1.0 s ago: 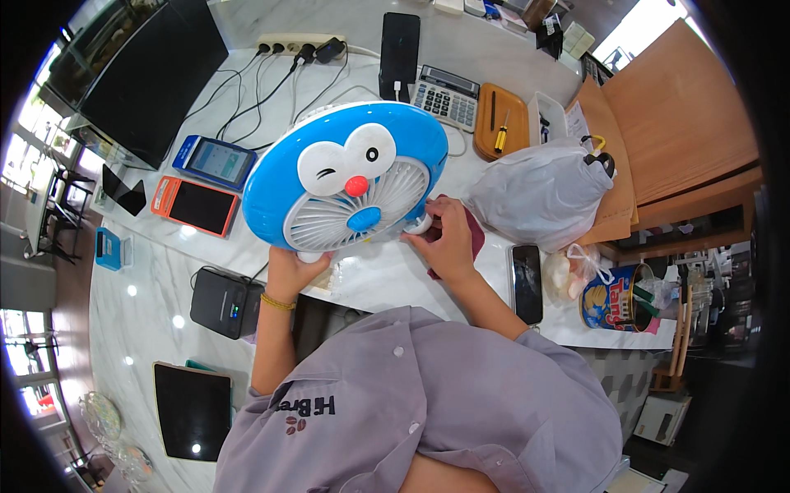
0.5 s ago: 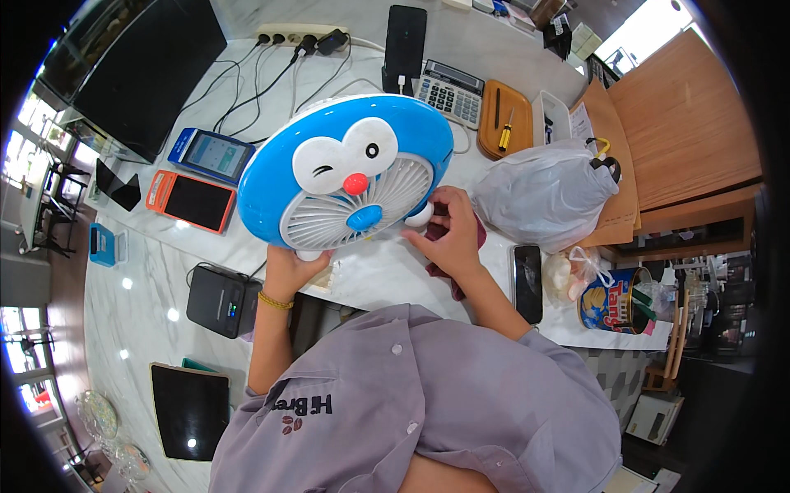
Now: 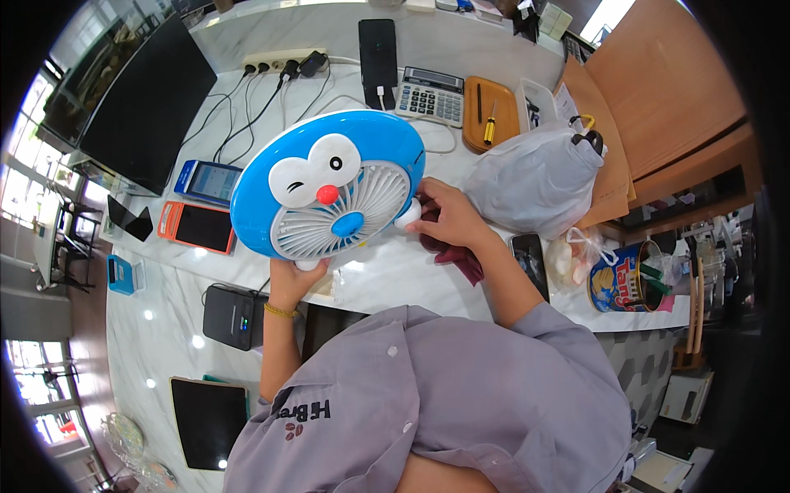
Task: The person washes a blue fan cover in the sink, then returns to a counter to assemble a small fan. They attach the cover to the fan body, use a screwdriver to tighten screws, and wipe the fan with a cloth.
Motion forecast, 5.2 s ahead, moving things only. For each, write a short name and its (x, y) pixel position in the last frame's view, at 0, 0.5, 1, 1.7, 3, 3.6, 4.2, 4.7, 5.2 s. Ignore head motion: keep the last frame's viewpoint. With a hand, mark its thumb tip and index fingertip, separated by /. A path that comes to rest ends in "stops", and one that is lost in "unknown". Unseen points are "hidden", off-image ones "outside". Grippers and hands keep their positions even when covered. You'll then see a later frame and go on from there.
blue and white Doraemon fan: (330, 189) (321, 189) (317, 184) (308, 179) (311, 181) (342, 184) (330, 186) stops
left hand: (329, 260)/(309, 231) (318, 253)/(300, 228) (330, 250)/(289, 236) (383, 232)/(400, 198) (369, 152)/(358, 85) (380, 167)/(339, 117) (353, 167)/(322, 121) (347, 165)/(324, 119) (348, 166)/(327, 116)
right hand: (410, 229)/(410, 192) (403, 235)/(404, 197) (396, 234)/(403, 197) (408, 199)/(407, 195) (388, 225)/(387, 194) (413, 212)/(402, 189) (393, 198)/(388, 198) (394, 207)/(382, 202) (400, 212)/(387, 205)

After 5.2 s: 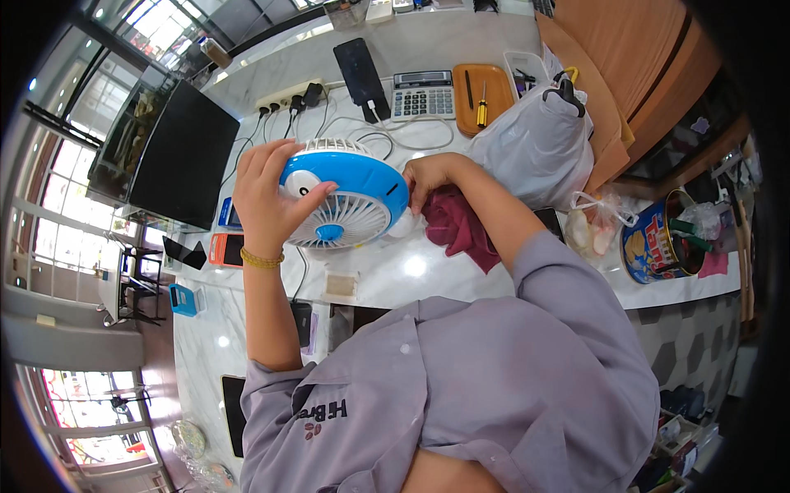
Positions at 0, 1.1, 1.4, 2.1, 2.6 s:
blue and white Doraemon fan: (338, 197) (336, 190) (336, 192) (303, 212) (185, 303)
maroon cloth: (458, 226) (391, 226) (436, 222) (462, 201) (444, 213)
left hand: (329, 181)/(299, 147) (329, 145)/(318, 124) (347, 172)/(317, 124) (284, 221)/(249, 179) (177, 398)/(101, 353)
right hand: (415, 211)/(404, 207) (407, 243)/(393, 221) (452, 211)/(439, 193) (453, 238)/(465, 205) (379, 136)/(386, 139)

